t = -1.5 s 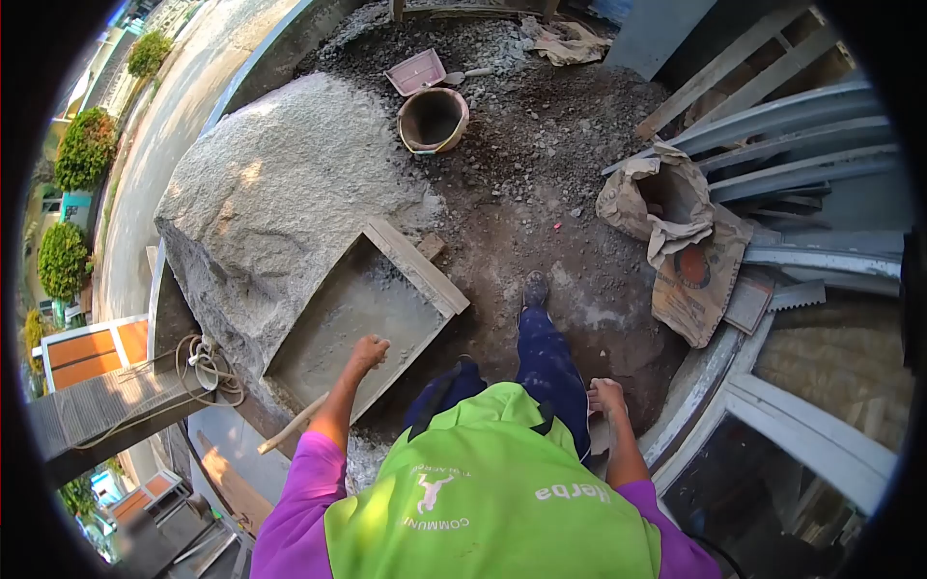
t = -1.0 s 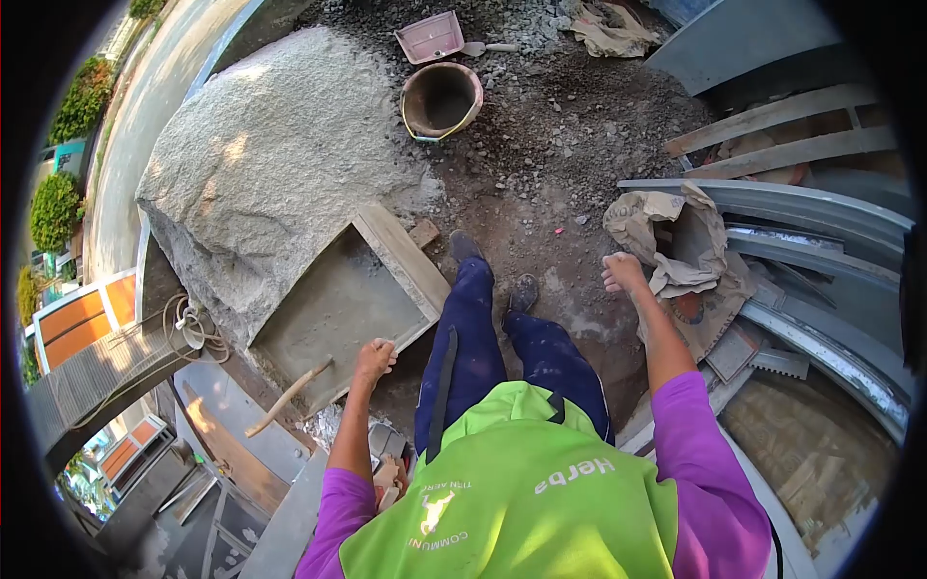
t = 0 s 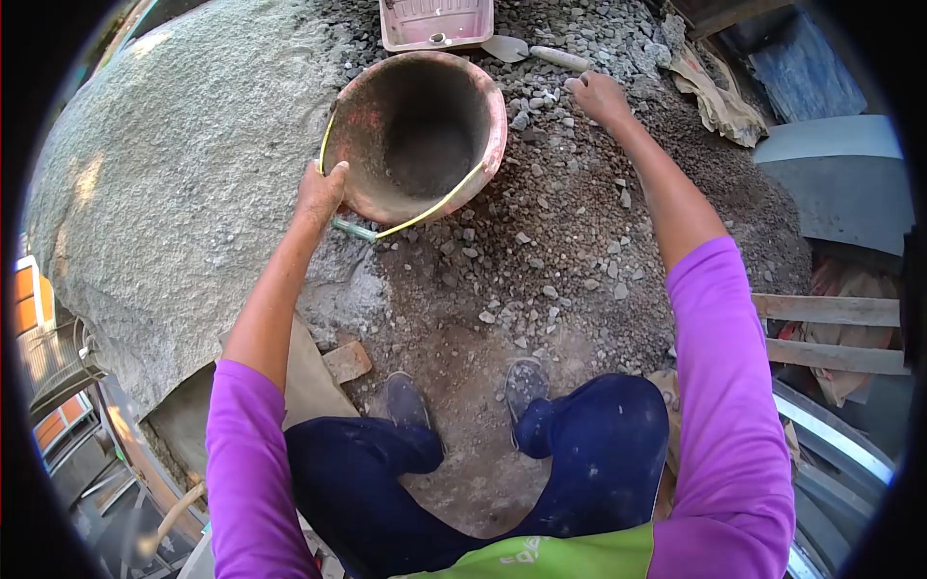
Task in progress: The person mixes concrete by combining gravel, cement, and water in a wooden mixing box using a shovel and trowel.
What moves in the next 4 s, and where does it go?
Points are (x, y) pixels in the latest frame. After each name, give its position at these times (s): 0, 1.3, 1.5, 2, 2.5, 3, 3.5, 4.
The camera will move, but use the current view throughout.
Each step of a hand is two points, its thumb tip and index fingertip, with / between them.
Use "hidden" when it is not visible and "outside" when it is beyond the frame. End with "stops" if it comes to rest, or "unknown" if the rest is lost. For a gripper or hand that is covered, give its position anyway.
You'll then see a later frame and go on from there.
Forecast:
red bucket with yellow handle: (416, 139) (305, 145) (281, 136) (331, 172) (358, 182) (366, 182) (374, 178) (412, 200)
metal trowel with pale handle: (530, 52) (445, 245) (461, 217) (602, 251) (515, 278) (621, 269) (511, 249) (539, 287)
left hand: (349, 161)/(338, 168) (205, 126)/(211, 113) (206, 113)/(201, 122) (249, 140)/(245, 148) (286, 140)/(277, 144) (290, 143)/(276, 146) (297, 146)/(290, 149) (356, 140)/(326, 167)
right hand: (569, 82)/(581, 91) (447, 270)/(450, 266) (459, 233)/(461, 242) (594, 258)/(594, 268) (526, 304)/(540, 303) (615, 278)/(613, 285) (520, 267)/(521, 276) (551, 327)/(554, 316)

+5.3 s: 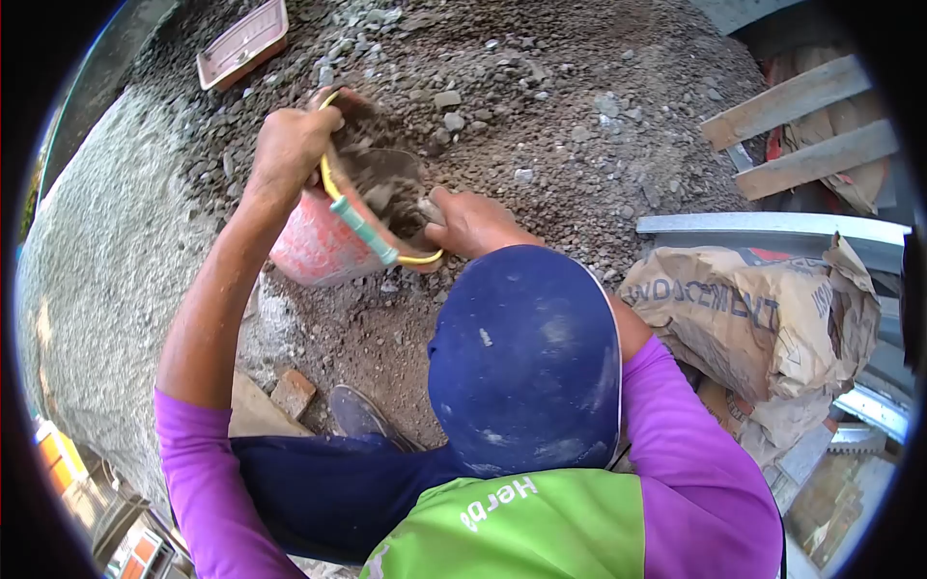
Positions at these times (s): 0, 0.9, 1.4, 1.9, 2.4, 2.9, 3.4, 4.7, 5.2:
red bucket with yellow handle: (352, 195) (352, 201) (355, 200) (333, 188) (327, 167) (319, 183) (328, 179) (324, 175) (336, 161)
metal trowel with pale handle: (413, 206) (468, 151) (479, 176) (540, 44) (490, 42) (383, 154) (543, 103) (347, 147) (631, 46)
left hand: (335, 117)/(327, 142) (321, 127)/(318, 151) (327, 131)/(330, 155) (259, 144)/(264, 160) (282, 116)/(286, 137) (276, 122)/(277, 145) (299, 118)/(299, 142) (282, 123)/(283, 149) (288, 119)/(288, 146)
right hand: (439, 227)/(444, 211) (484, 214)/(501, 202) (481, 213)/(497, 209) (535, 74)/(542, 80) (487, 64)/(500, 64) (413, 176)/(419, 160) (519, 129)/(528, 137) (402, 174)/(407, 166) (628, 74)/(640, 76)

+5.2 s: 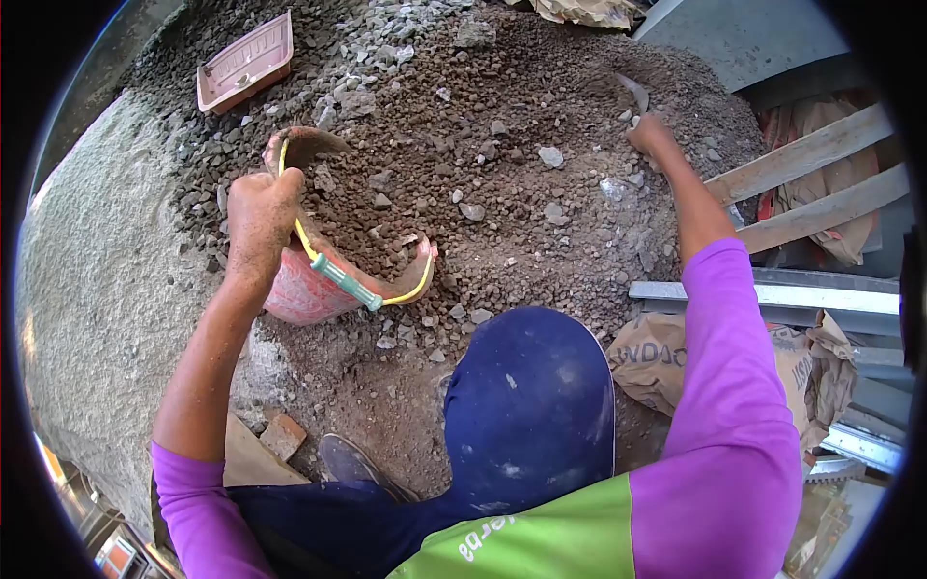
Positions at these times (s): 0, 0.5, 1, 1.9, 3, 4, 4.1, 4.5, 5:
red bucket with yellow handle: (345, 232) (345, 237) (347, 236) (340, 249) (330, 248) (327, 244) (325, 240) (329, 247) (335, 251)
metal trowel with pale handle: (637, 104) (533, 153) (671, 163) (490, 201) (376, 183) (508, 192) (511, 189) (509, 71) (428, 228)
right hand: (632, 133)/(643, 135) (532, 194)/(541, 187) (652, 177)/(659, 183) (488, 218)/(497, 228) (428, 229)/(437, 216) (497, 237)/(512, 226) (499, 231)/(511, 222) (479, 91)/(498, 90) (444, 269)/(458, 254)

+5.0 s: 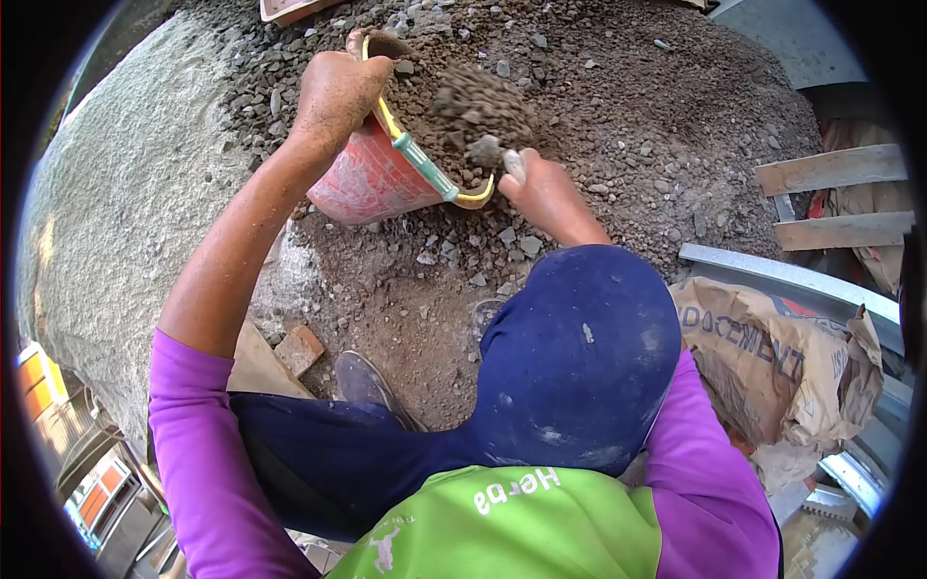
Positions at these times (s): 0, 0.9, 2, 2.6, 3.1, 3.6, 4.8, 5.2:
red bucket with yellow handle: (398, 138) (404, 142) (314, 172) (321, 165) (324, 156) (332, 157) (353, 141) (357, 138)
metal trowel with pale handle: (495, 138) (532, 147) (533, 207) (460, 81) (369, 78) (660, 125) (694, 78) (627, 76)
left hand: (380, 69)/(372, 91) (389, 80)/(381, 104) (233, 175)/(239, 185) (238, 166)/(243, 178) (243, 152)/(246, 166) (247, 145)/(253, 155) (270, 117)/(269, 138) (273, 113)/(271, 134)
right hand: (506, 180)/(521, 170) (523, 192)/(534, 186) (522, 221)/(528, 228) (449, 84)/(460, 95) (417, 95)/(427, 95) (641, 157)/(656, 162) (683, 96)/(690, 106) (606, 90)/(613, 102)

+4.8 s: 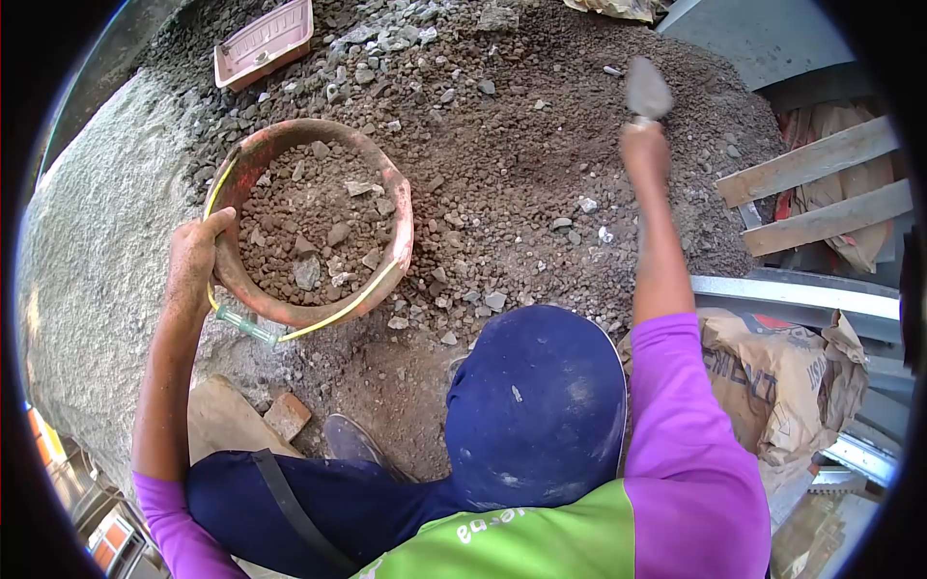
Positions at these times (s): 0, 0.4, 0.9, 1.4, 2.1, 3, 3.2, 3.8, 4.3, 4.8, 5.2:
red bucket with yellow handle: (310, 226) (313, 222) (312, 220) (302, 228) (296, 233) (288, 238) (290, 237) (287, 239) (288, 237) (279, 243) (271, 261)
metal trowel with pale handle: (646, 104) (577, 113) (489, 127) (422, 112) (421, 199) (512, 67) (467, 94) (403, 112) (544, 83) (466, 135) (457, 154)
left hand: (228, 209)/(230, 229) (230, 205)/(231, 225) (235, 200)/(234, 220) (229, 215)/(228, 232) (216, 229)/(216, 241) (207, 239)/(215, 248) (207, 234)/(217, 244) (208, 243)/(211, 252) (209, 241)/(215, 250) (201, 250)/(213, 249) (195, 282)/(203, 295)
right hand: (636, 126)/(644, 133) (558, 131)/(566, 141) (471, 147)/(479, 156) (435, 158)/(451, 153) (410, 214)/(420, 221) (490, 79)/(498, 86) (453, 101)/(466, 102) (407, 144)/(420, 147) (532, 109)/(547, 112) (457, 158)/(462, 161) (440, 166)/(452, 168)

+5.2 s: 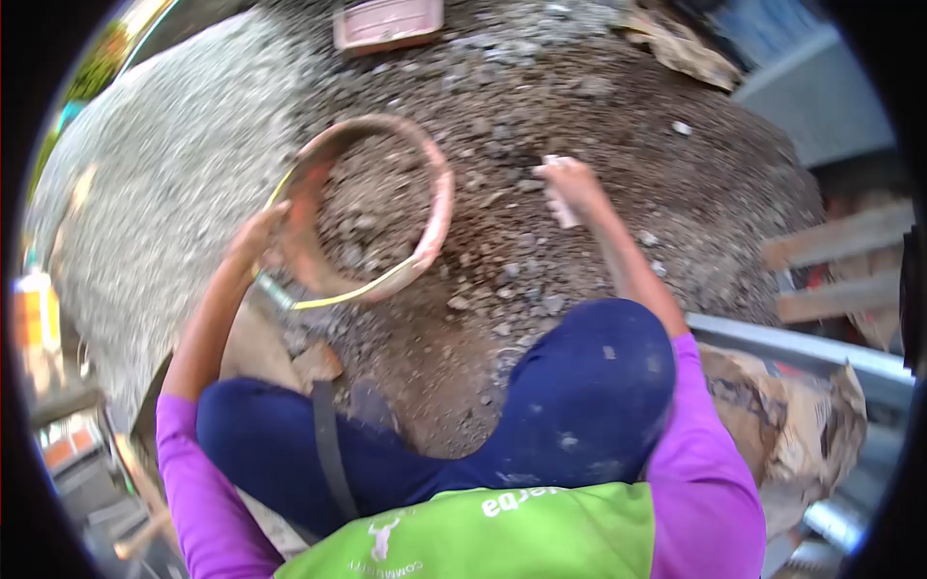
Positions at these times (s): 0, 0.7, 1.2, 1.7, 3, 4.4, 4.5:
red bucket with yellow handle: (362, 210) (324, 211) (128, 275) (146, 577) (193, 521) (127, 548) (132, 546)
metal trowel with pale handle: (552, 166) (557, 126) (584, 157) stops
left hand: (282, 205)/(284, 220) (256, 205)/(260, 229) (150, 219)/(146, 268) unknown
right hand: (539, 171)/(547, 176) (542, 158)/(560, 154) (512, 246)/(515, 271) (236, 443)/(229, 456) (242, 470)/(257, 463) (135, 542)/(129, 525) (139, 541)/(137, 523)

